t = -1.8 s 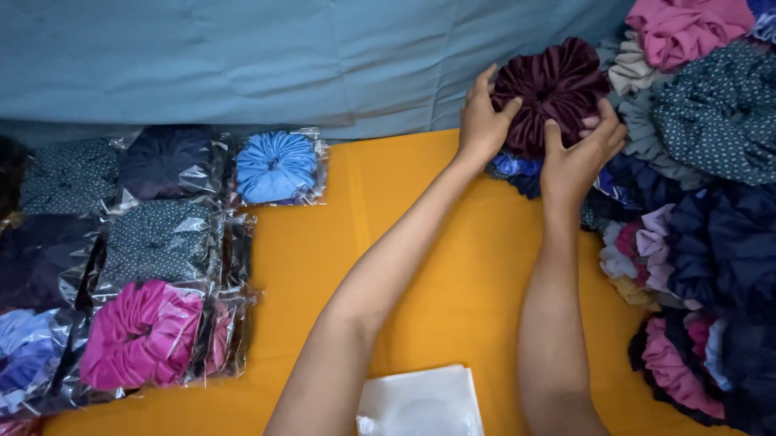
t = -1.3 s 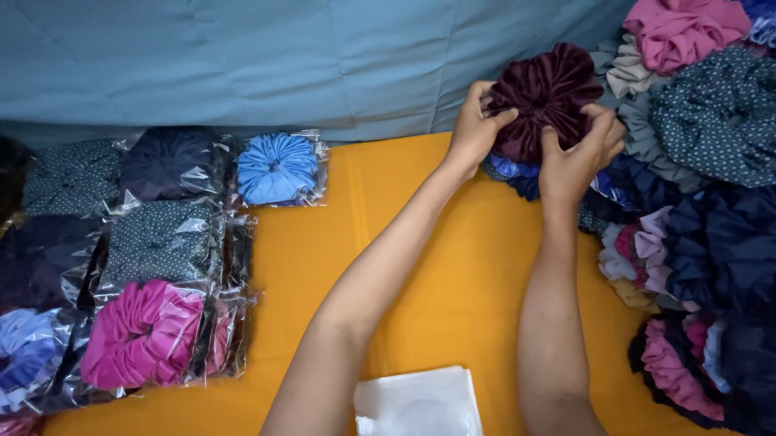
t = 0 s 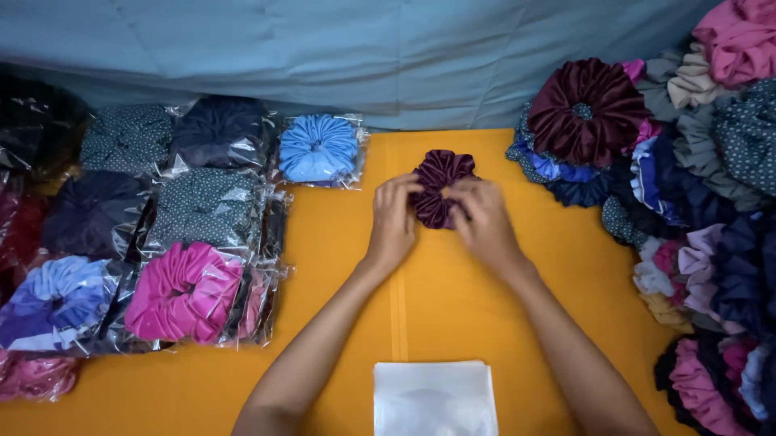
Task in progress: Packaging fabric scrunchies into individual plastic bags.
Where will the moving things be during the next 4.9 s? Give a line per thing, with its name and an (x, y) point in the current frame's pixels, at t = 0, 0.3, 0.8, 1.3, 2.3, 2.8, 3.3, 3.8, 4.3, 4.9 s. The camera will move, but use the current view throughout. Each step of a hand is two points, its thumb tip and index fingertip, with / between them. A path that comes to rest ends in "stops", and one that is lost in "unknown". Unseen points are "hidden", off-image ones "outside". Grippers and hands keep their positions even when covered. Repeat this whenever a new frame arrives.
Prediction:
left hand: (409, 210)/(424, 189) (415, 222)/(431, 205) (430, 233)/(430, 226) (433, 227)/(429, 224) (428, 230)/(431, 222) (428, 235)/(432, 220) (435, 233)/(436, 224) (436, 232)/(429, 226) (436, 230)/(426, 228) (440, 239)/(431, 226)
right hand: (451, 209)/(447, 196) (446, 227)/(437, 207) (465, 232)/(454, 219) (464, 224)/(464, 224) (446, 231)/(442, 222) (443, 231)/(444, 222) (437, 241)/(446, 222) (461, 231)/(463, 220) (457, 225)/(458, 219) (441, 235)/(444, 217)

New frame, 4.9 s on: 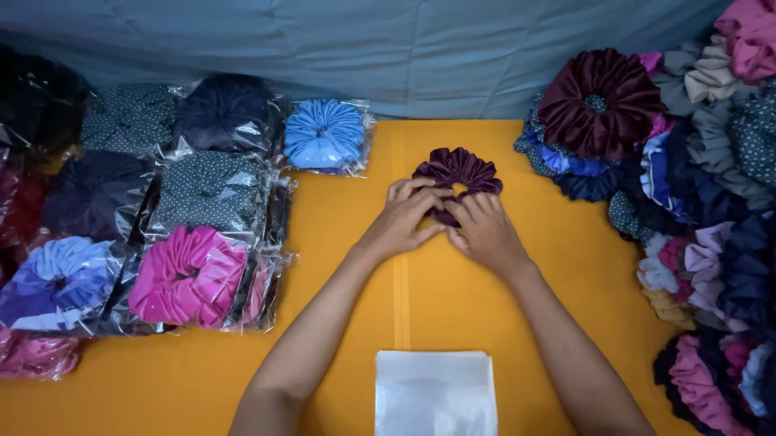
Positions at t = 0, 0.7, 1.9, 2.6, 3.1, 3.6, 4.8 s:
left hand: (446, 228)/(437, 214) (443, 227)/(442, 215) (431, 209)/(436, 209) (440, 218)/(440, 211) (438, 217)/(436, 211) (439, 223)/(438, 210) (434, 210)/(436, 208)
right hand: (447, 224)/(451, 205) (457, 230)/(461, 211) (462, 218)/(466, 215) (462, 222)/(460, 211) (473, 215)/(472, 212) (465, 219)/(461, 210) (447, 242)/(457, 224)

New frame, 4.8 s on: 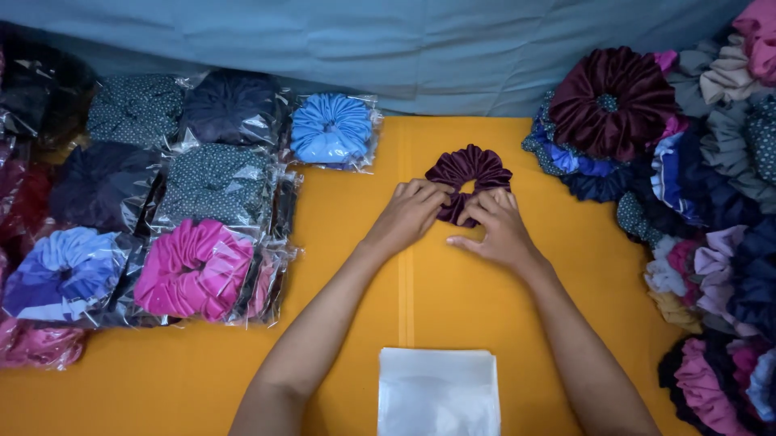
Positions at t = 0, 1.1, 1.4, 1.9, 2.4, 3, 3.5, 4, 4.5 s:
left hand: (440, 207)/(442, 205) (439, 218)/(442, 209) (449, 219)/(444, 211) (443, 217)/(445, 208) (440, 216)/(452, 200) (449, 222)/(450, 212) (453, 213)/(449, 210) (457, 214)/(449, 212) (439, 212)/(444, 207)
right hand: (452, 240)/(463, 222) (462, 218)/(465, 216) (482, 215)/(479, 215) (468, 219)/(464, 219) (458, 223)/(461, 210) (457, 223)/(458, 208) (470, 230)/(471, 211) (478, 221)/(483, 216) (474, 223)/(469, 220)

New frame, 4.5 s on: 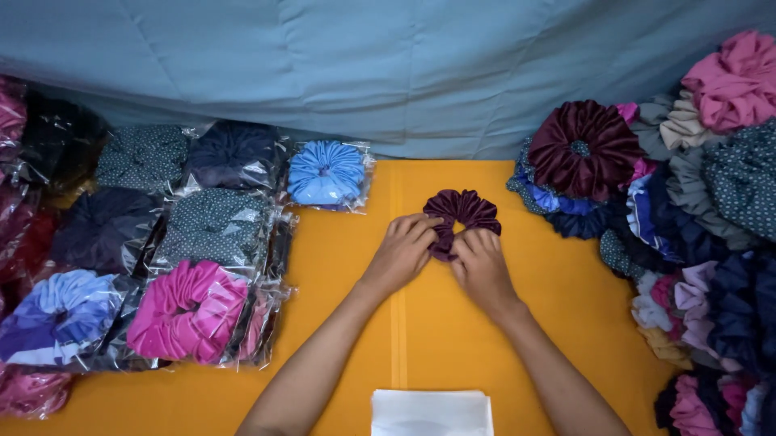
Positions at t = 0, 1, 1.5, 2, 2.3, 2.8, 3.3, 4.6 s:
right hand: (460, 258)/(455, 255) (469, 250)/(456, 243) (455, 251)/(466, 257) (447, 252)/(453, 251) (448, 254)/(456, 245) (468, 249)/(468, 247) (462, 250)/(459, 250) (444, 255)/(453, 255)

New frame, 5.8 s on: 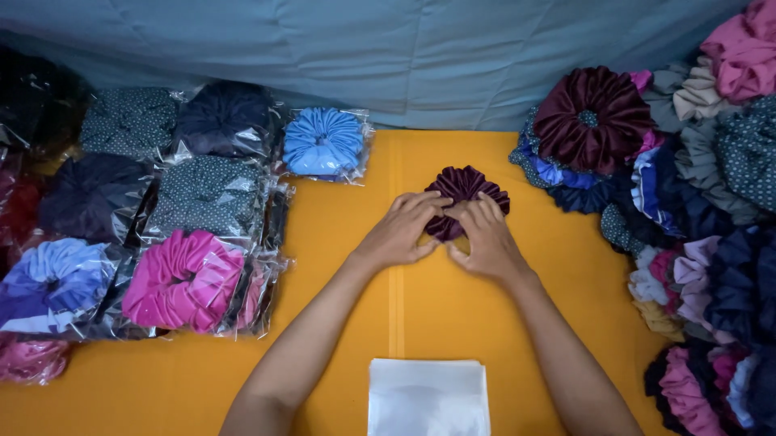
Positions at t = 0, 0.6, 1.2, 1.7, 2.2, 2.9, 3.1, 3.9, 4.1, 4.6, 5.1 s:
clear plastic bag: hidden hidden hidden hidden hidden hidden hidden (429, 401) (428, 390) (430, 320) (416, 216)
left hand: (435, 240)/(435, 219) (427, 219)/(438, 211) (433, 219)/(433, 212) (437, 231)/(440, 205) (436, 234)/(435, 212) (444, 238)/(445, 223) (431, 216)/(438, 211) (422, 197)/(435, 197) (424, 199)/(436, 196) (435, 228)/(453, 215) (408, 194)/(397, 153)
right hand: (452, 241)/(452, 215) (477, 229)/(468, 224) (476, 225)/(473, 228) (463, 221)/(460, 215) (472, 226)/(474, 228) (472, 222)/(459, 217) (476, 208)/(468, 205) (441, 356)/(440, 358) (448, 349)/(439, 352) (477, 276)/(461, 274) (470, 178)/(458, 157)

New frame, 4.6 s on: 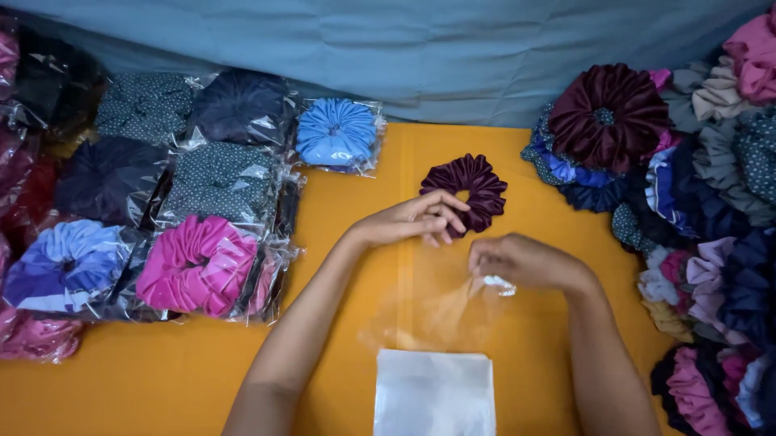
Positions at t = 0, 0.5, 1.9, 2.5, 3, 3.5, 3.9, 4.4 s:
small maroon satin scrunchie: (463, 194) (463, 194) (507, 223) (533, 228) (478, 245) (464, 252) stops
clear plastic bag: (436, 312) (424, 208) (428, 194) (443, 194) (447, 188) stops
left hand: (444, 220)/(463, 208) (418, 186)/(408, 144) (408, 195)/(412, 152) (435, 216)/(441, 210) (441, 223)/(439, 217) (438, 210)/(435, 210) (439, 214)/(445, 210) (437, 215)/(450, 207)
right hand: (485, 270)/(469, 268) (481, 171)/(469, 150) (506, 211)/(491, 192) (541, 219)/(533, 196) (480, 234)/(468, 211) (465, 242)/(453, 223) stops

